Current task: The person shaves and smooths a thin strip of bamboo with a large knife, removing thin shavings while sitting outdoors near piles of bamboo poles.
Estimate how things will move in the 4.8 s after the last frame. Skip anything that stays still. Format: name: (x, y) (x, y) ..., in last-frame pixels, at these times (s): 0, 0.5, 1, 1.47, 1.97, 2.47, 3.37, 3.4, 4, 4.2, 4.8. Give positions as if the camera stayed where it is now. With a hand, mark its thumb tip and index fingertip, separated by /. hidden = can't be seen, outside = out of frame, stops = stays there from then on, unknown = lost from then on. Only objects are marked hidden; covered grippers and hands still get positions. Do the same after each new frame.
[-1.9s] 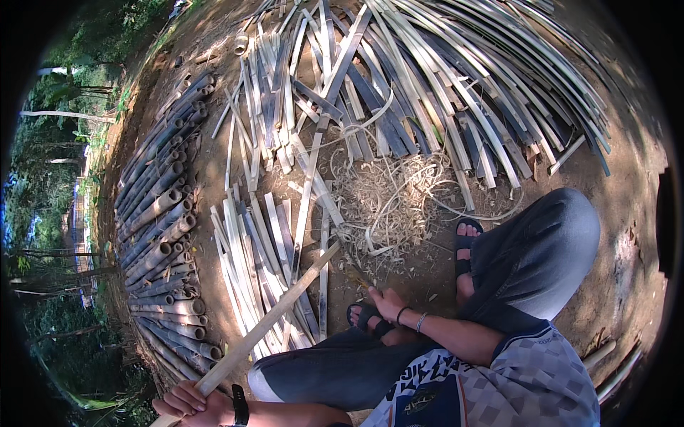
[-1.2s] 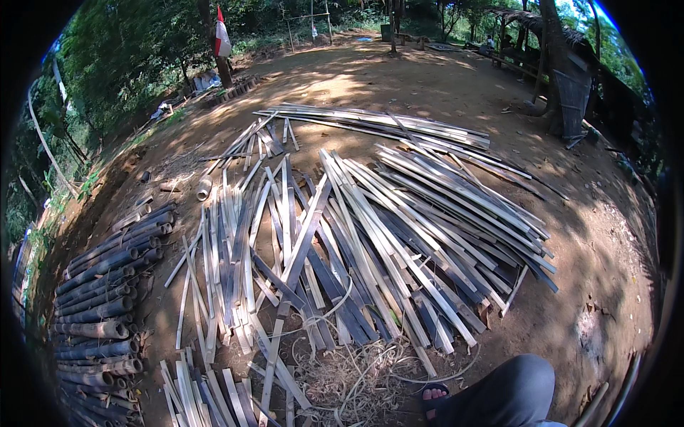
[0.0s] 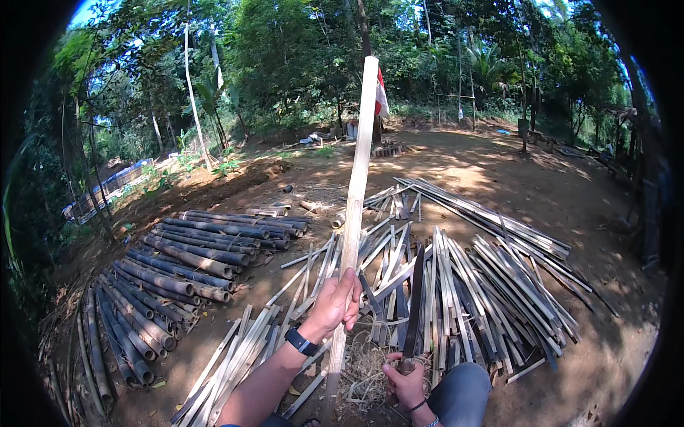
long pale bamboo strip: (351, 240) (342, 254) (347, 263) (364, 292) (338, 367) (304, 384) (272, 320) (274, 319) (272, 325) (259, 330) (267, 332)
large dark-bladed knife: (415, 312) (368, 331) (369, 329) (379, 320) (361, 332) (352, 356) (327, 371) (327, 367) (345, 368) (321, 365) (249, 335)
left hand: (346, 267)/(356, 299) (330, 262)/(359, 288) (331, 258)/(357, 280) (333, 315)/(323, 307) outside/(306, 424) (143, 406)/(187, 418) (160, 239)/(195, 245) (163, 236)/(197, 243) (164, 240)/(190, 259) (151, 251)/(179, 269) (149, 263)/(180, 280)
right hand: (383, 368)/(389, 361) (362, 381)/(360, 382) (355, 392)/(358, 385) (356, 380)/(365, 375) (331, 370)/(339, 375) (332, 401)/(332, 406) (337, 405)/(331, 414) (338, 402)/(333, 412) (350, 393)/(341, 408) (332, 396)/(328, 409) (279, 397)/(282, 398)

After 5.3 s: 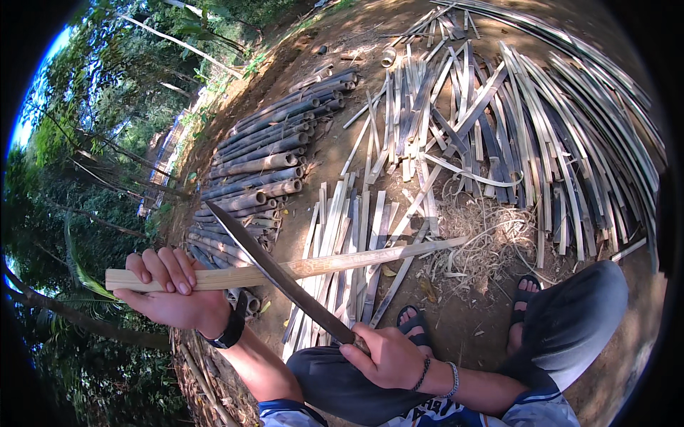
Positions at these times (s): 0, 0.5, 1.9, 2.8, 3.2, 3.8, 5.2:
long pale bamboo strip: (291, 270) (292, 286) (326, 360) (320, 349) (325, 334) (314, 320) (311, 297)
large dark-bladed knife: (282, 280) (346, 258) (367, 285) (351, 291) (378, 280) (378, 282) (346, 274)
left hand: (111, 288)/(144, 279) (101, 313)/(138, 298) (113, 394)/(158, 370) (106, 386)/(151, 360) (102, 365)/(147, 342) (92, 341)/(139, 316) (91, 321)/(136, 299)
right hand: (346, 346)/(362, 342) (383, 341)/(389, 332) (399, 374)/(407, 367) (400, 376)/(409, 369) (403, 364)/(412, 359) (406, 356)/(418, 351) (400, 353)/(415, 348)

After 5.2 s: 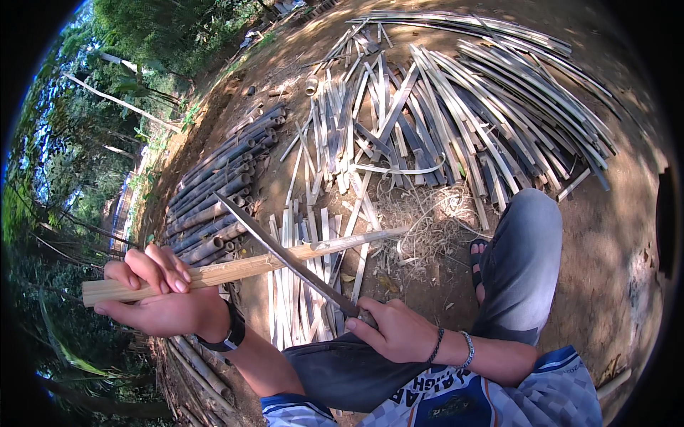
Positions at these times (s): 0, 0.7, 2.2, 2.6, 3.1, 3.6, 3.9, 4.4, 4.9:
long pale bamboo strip: (256, 265) (263, 263) (259, 256) (260, 249) (258, 241) (254, 238) stops
large dark-bladed knife: (291, 263) (299, 261) (304, 258) (323, 253) (340, 246) (378, 239) (330, 247) (340, 242) (370, 237)
left hand: (96, 307)/(133, 281) (94, 304)/(132, 280) (92, 285)/(128, 266) (93, 276)/(128, 258) (91, 260)/(126, 244) (91, 254)/(124, 242) (92, 249)/(122, 236) stops
right hand: (354, 317)/(372, 315) (361, 313)/(375, 315) (365, 307)/(375, 307) (375, 299)/(384, 301) (381, 284)/(389, 288) (388, 271)/(395, 281) (374, 282)/(383, 294) (383, 274)/(393, 284) (395, 266)/(404, 277)

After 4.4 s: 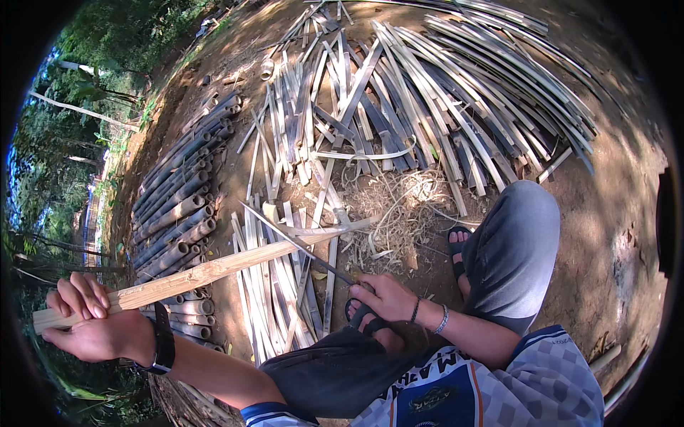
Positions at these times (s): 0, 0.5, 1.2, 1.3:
large dark-bladed knife: (306, 251) (338, 240) (327, 239) (322, 237)
right hand: (358, 284)/(369, 290) (369, 271)/(380, 280) (361, 276)/(374, 286) (362, 275)/(374, 286)

